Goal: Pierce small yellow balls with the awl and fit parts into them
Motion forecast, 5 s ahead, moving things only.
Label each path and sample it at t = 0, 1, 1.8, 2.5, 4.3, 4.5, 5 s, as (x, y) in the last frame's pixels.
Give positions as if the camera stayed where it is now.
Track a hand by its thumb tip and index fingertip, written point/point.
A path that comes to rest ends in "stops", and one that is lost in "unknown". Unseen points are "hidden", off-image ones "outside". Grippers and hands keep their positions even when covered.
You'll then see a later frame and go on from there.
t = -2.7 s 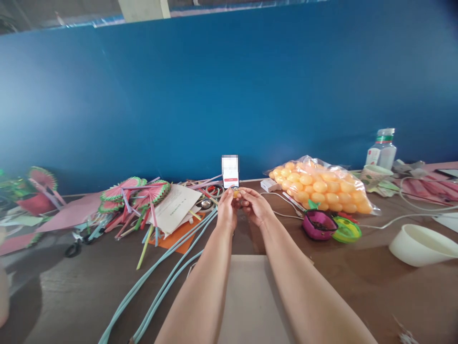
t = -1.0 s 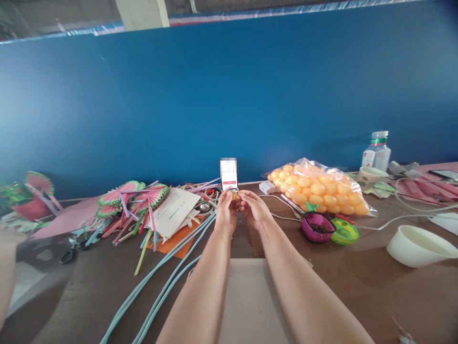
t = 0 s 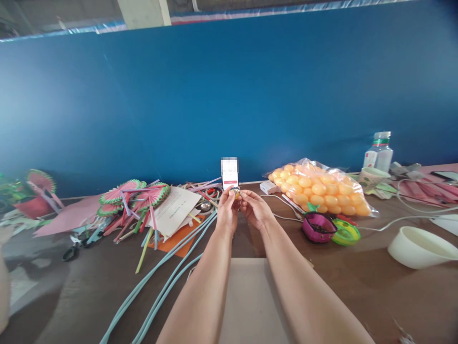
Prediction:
left hand: (234, 191)/(232, 187) (234, 191)/(232, 188) (234, 191)/(232, 188) (224, 194)/(224, 195) stops
right hand: (242, 194)/(242, 193) (242, 194)/(242, 193) (241, 195)/(242, 194) (240, 187)/(233, 179) unknown

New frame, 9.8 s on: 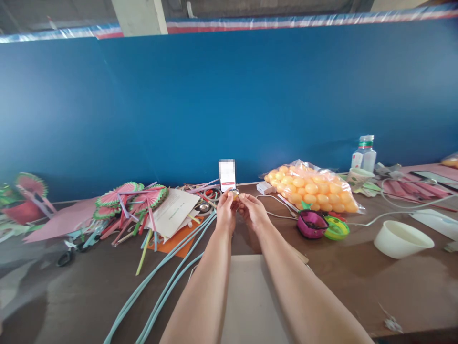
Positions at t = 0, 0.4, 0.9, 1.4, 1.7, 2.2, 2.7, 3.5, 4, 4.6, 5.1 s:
right hand: (240, 195)/(240, 198) (240, 196)/(240, 198) (240, 195)/(241, 198) (240, 195)/(241, 199) (239, 196)/(242, 199) (245, 191)/(245, 196) (238, 194)/(236, 193) (238, 194)/(235, 195) (240, 192)/(235, 193) (245, 193)/(241, 186) (247, 192)/(240, 186)

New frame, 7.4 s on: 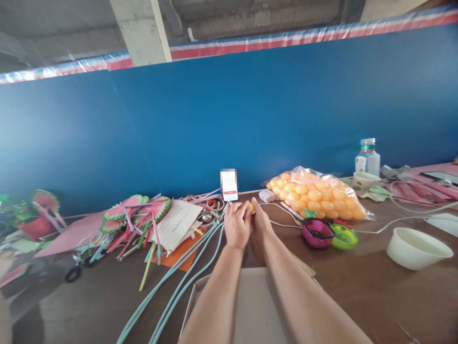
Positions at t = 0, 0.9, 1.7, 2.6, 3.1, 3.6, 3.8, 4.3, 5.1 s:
small yellow ball: (250, 207) (245, 210) (243, 207) (238, 209) (228, 211) stops
wooden-handled hammer: (278, 245) (278, 245) (278, 245) (278, 245) (276, 243) (265, 225) stops
left hand: (249, 210)/(249, 201) (242, 208)/(247, 212) (232, 203)/(238, 204) (236, 204)/(238, 205) (223, 208)/(225, 207) stops

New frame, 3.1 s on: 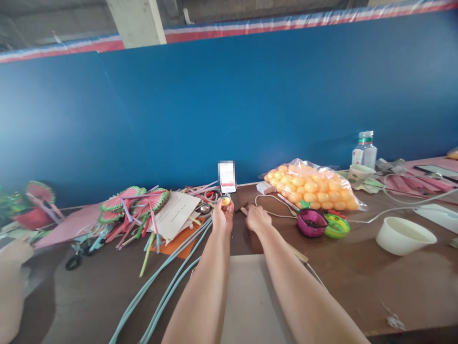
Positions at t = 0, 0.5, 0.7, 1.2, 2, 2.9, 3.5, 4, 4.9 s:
wooden-handled hammer: (272, 232) (262, 215) (261, 218) (260, 215) (261, 217) (271, 232) (261, 216) (264, 217) (270, 230)
right hand: (246, 215)/(247, 212) (245, 201)/(239, 191) (242, 203)/(236, 195) (245, 203)/(238, 193) (245, 203)/(239, 193) (249, 216)/(246, 211) (243, 205)/(237, 196) (244, 205)/(238, 196) (247, 215)/(243, 210)

